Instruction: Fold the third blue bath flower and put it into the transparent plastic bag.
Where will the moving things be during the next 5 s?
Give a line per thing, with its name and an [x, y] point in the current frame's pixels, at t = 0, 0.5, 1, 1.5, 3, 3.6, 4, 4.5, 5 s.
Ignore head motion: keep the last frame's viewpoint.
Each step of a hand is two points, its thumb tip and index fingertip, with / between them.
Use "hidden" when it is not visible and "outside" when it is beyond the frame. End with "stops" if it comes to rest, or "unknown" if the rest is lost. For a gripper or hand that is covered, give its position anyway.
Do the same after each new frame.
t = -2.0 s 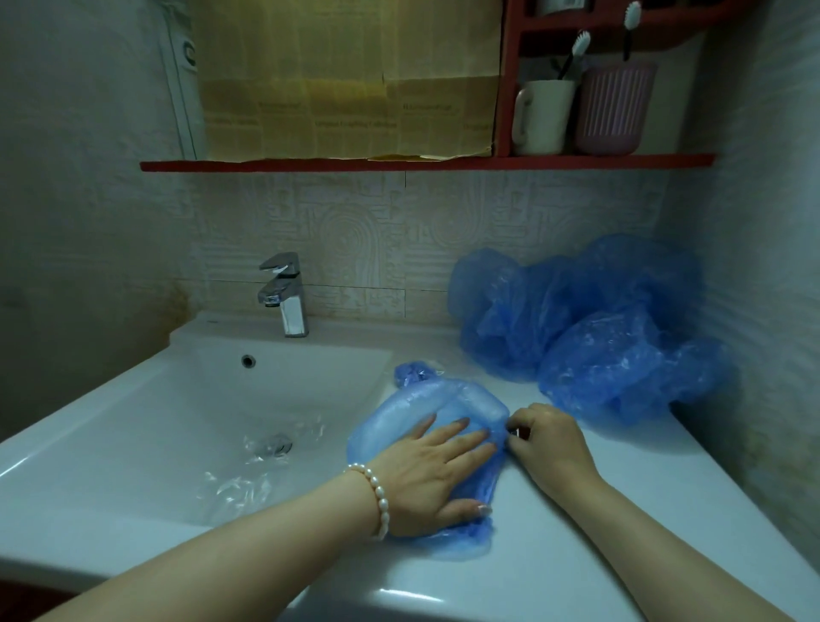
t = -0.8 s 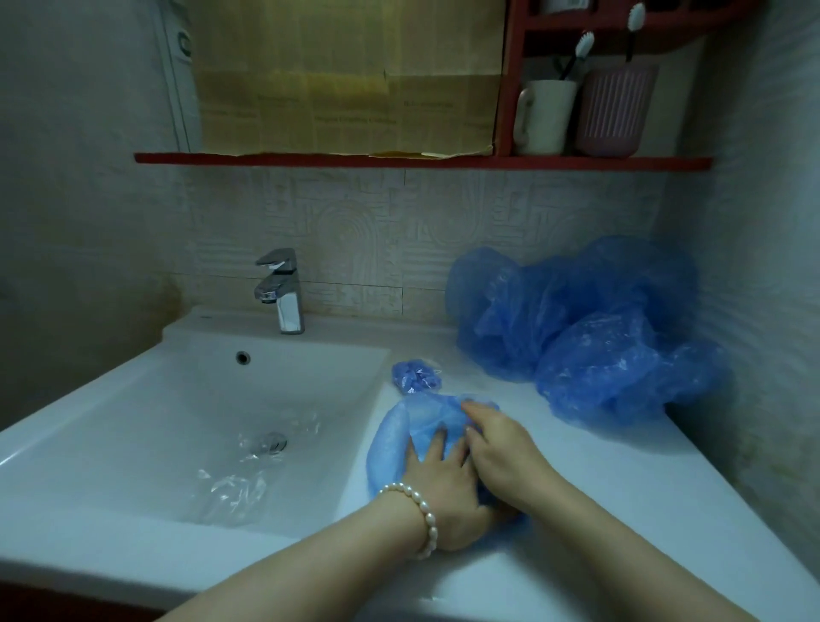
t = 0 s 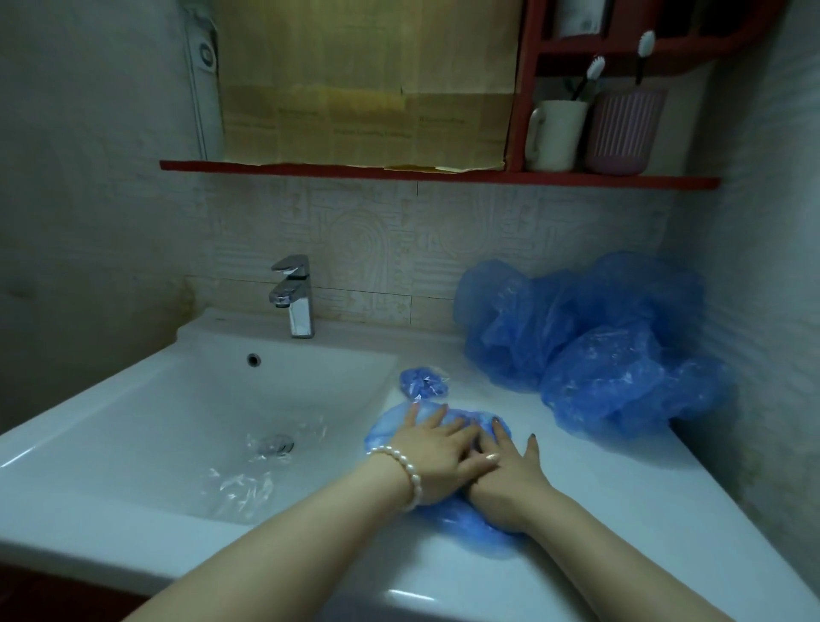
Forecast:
blue plastic shower cap: [446, 475] [444, 475] [445, 487] [444, 494] [451, 454] [448, 449] [444, 461] [465, 386] [440, 459]
left hand: [490, 455]/[478, 424] [438, 508]/[432, 425] [456, 420]/[452, 390] [452, 489]/[435, 418] [407, 430]/[406, 448] [396, 413]/[382, 422] [480, 435]/[442, 406] [446, 383]/[444, 392] [429, 470]/[402, 495]
right hand: [451, 470]/[448, 422] [449, 455]/[460, 424] [463, 453]/[468, 405] [457, 461]/[466, 421] [490, 457]/[493, 470] [520, 429]/[512, 421] [513, 428]/[500, 419] [487, 415]/[519, 350] [473, 462]/[477, 477]

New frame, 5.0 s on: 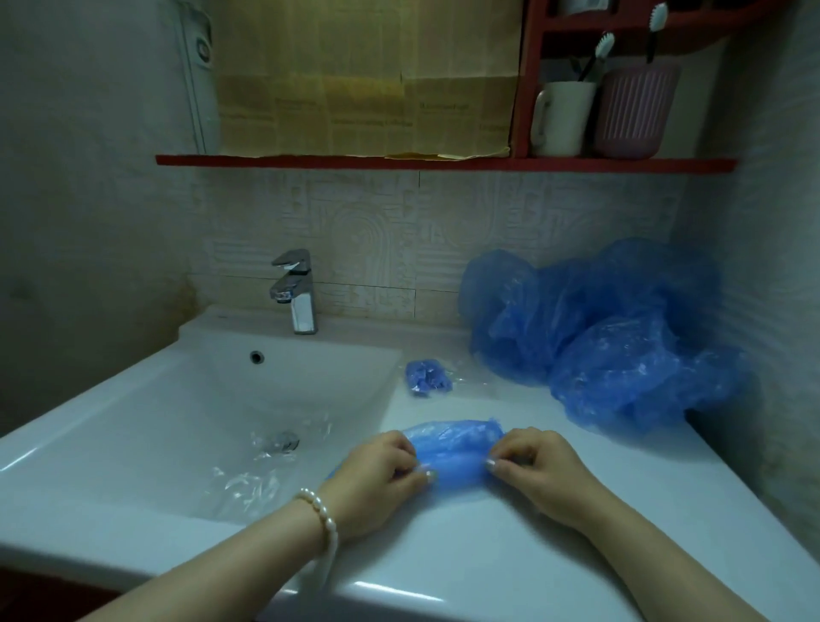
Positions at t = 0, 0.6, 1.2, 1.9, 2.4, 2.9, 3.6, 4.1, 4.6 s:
blue plastic shower cap: [448, 455] [439, 459] [464, 469] [460, 477] [444, 487] [457, 535] [476, 449] [476, 453] [477, 443]
left hand: [437, 467]/[410, 493] [407, 458]/[404, 422] [457, 459]/[454, 428] [428, 480]/[444, 486] [404, 493]/[418, 495] [484, 512]/[493, 478] [499, 508]/[468, 410] [471, 476]/[478, 444] [482, 499]/[478, 491]
right hand: [482, 458]/[487, 473] [478, 453]/[495, 443] [476, 440]/[466, 408] [486, 460]/[484, 468] [502, 487]/[488, 467] [516, 447]/[483, 457] [495, 552]/[479, 499] [484, 501]/[497, 512] [484, 472]/[488, 479]

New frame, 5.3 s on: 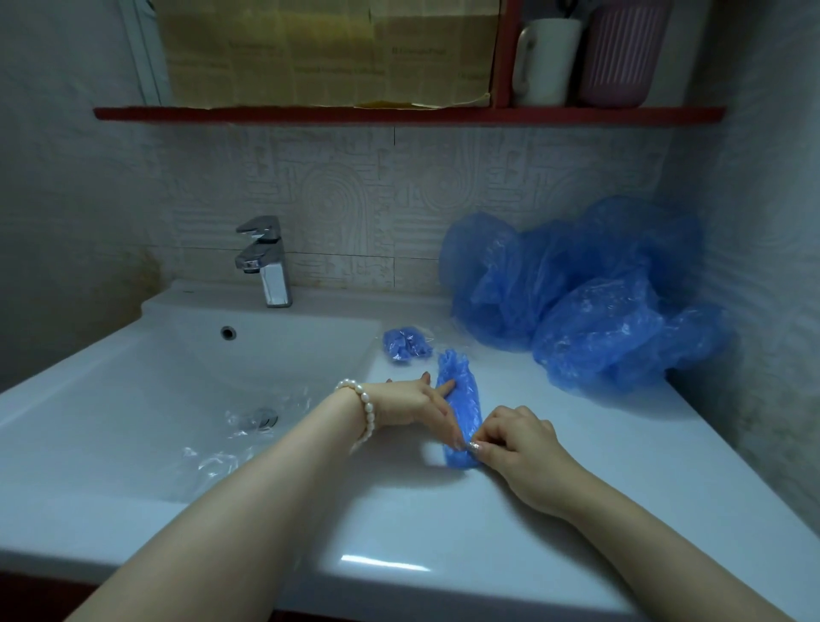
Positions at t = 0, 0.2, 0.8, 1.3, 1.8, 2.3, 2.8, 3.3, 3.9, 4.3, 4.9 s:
blue plastic shower cap: [461, 408] [463, 406] [465, 405] [467, 405] [466, 403] [468, 401] [469, 400] [470, 401] [469, 393] [470, 397] [470, 400]
left hand: [461, 456]/[470, 458] [465, 462]/[463, 460] [457, 471]/[459, 460] [462, 453]/[458, 457] [461, 444]/[442, 449] [469, 446]/[447, 448] [470, 444]/[451, 438] [476, 451]/[460, 441] [474, 430]/[462, 424] [463, 416]/[457, 431] [463, 416]/[459, 429]
right hand: [466, 435]/[473, 455] [469, 429]/[468, 445] [472, 424]/[473, 444] [463, 427]/[470, 444] [467, 437]/[472, 436] [470, 429]/[475, 417] [473, 413]/[478, 419] [473, 413]/[477, 428] [469, 409]/[473, 419] [467, 423]/[477, 418] [465, 426]/[478, 419]

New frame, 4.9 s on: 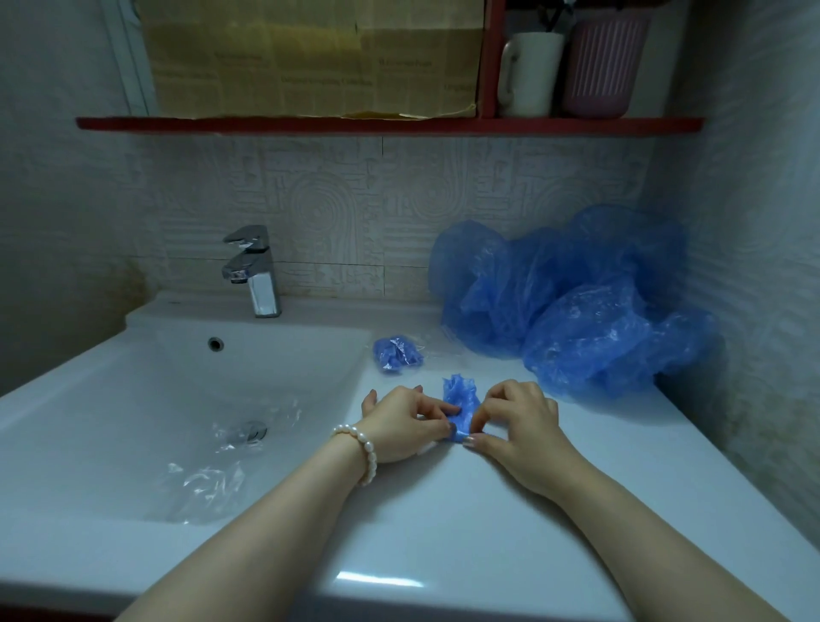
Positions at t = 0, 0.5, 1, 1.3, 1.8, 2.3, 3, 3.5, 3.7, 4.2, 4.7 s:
blue plastic shower cap: [461, 409] [462, 409] [463, 411] [462, 409] [457, 415] [462, 424] [458, 430] [453, 439] [458, 432] [457, 424] [418, 366]
left hand: [454, 425]/[451, 439] [458, 427]/[450, 437] [459, 422]/[458, 425] [475, 432]/[465, 421] [467, 425]/[458, 425] [469, 431]/[458, 428] [460, 420]/[453, 422] [460, 428]/[451, 420] [455, 420]/[445, 429] [462, 424]/[449, 430] [419, 384]/[427, 386]
right hand: [456, 435]/[469, 428] [457, 430]/[468, 422] [461, 421]/[468, 428] [454, 426]/[459, 429] [459, 419]/[466, 424] [467, 406]/[464, 417] [461, 411]/[462, 420] [450, 417]/[453, 429] [447, 434]/[456, 429] [457, 407]/[471, 430] [413, 364]/[410, 377]

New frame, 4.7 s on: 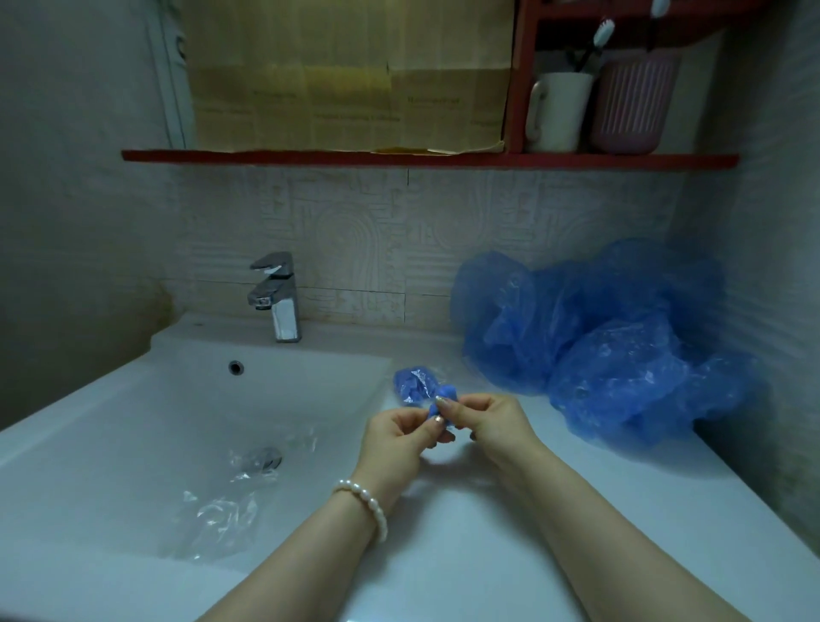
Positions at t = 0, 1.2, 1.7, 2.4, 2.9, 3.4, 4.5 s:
blue plastic shower cap: [442, 403] [531, 401] [524, 419] [486, 438] [493, 412] [479, 425] [482, 364]
clear zip bag with blue rolls: [418, 383] [449, 409] [468, 420] [456, 405] [452, 399] [457, 409] [497, 417]
left hand: [443, 422]/[451, 425] [492, 438]/[470, 401] [492, 447]/[469, 419] [467, 433]/[470, 443] [487, 439]/[482, 441] [476, 437]/[470, 440] [414, 357]/[465, 376]
right hand: [437, 401]/[434, 414] [537, 392]/[530, 407] [528, 411]/[531, 425] [499, 418]/[494, 427] [502, 402]/[498, 412] [485, 420]/[485, 437] [514, 368]/[512, 371]

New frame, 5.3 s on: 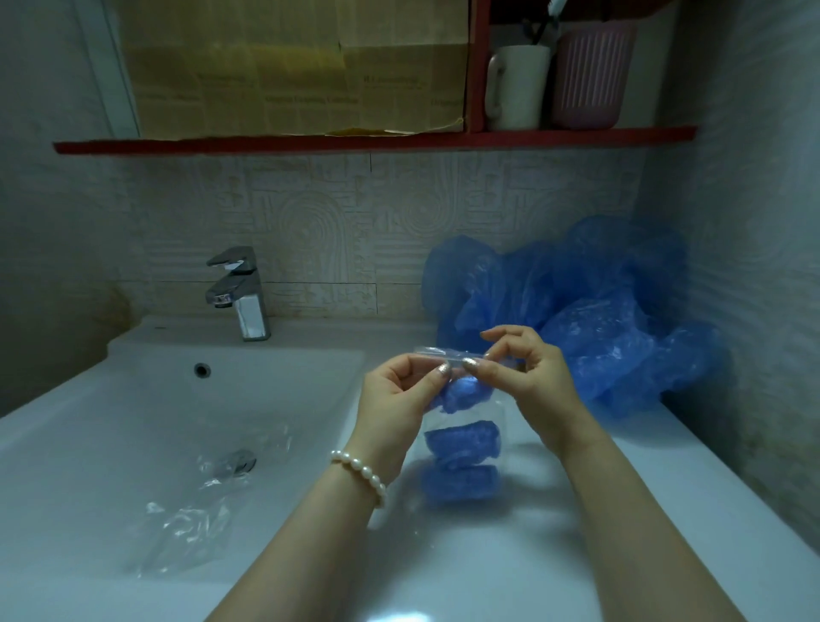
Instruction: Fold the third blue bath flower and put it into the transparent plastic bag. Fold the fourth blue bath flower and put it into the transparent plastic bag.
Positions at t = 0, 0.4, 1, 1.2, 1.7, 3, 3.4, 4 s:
blue plastic shower cap: [461, 394] [461, 416] [446, 432] [443, 438] [453, 467] [399, 435] [395, 439] [275, 436]
clear zip bag with blue rolls: [461, 433] [456, 447] [443, 462] [437, 468] [442, 501] [402, 463] [397, 467] [286, 449]
left hand: [448, 370]/[454, 364] [432, 369]/[449, 375] [425, 382]/[427, 391] [424, 389]/[431, 394] [444, 418]/[443, 422] [375, 397]/[381, 396] [366, 372]/[390, 387] [302, 438]/[268, 423]
right hand: [461, 366]/[481, 375] [481, 366]/[490, 371] [466, 390]/[467, 400] [463, 396]/[464, 407] [446, 423]/[448, 433] [472, 378]/[474, 399] [425, 425]/[433, 413] [418, 404]/[423, 381]

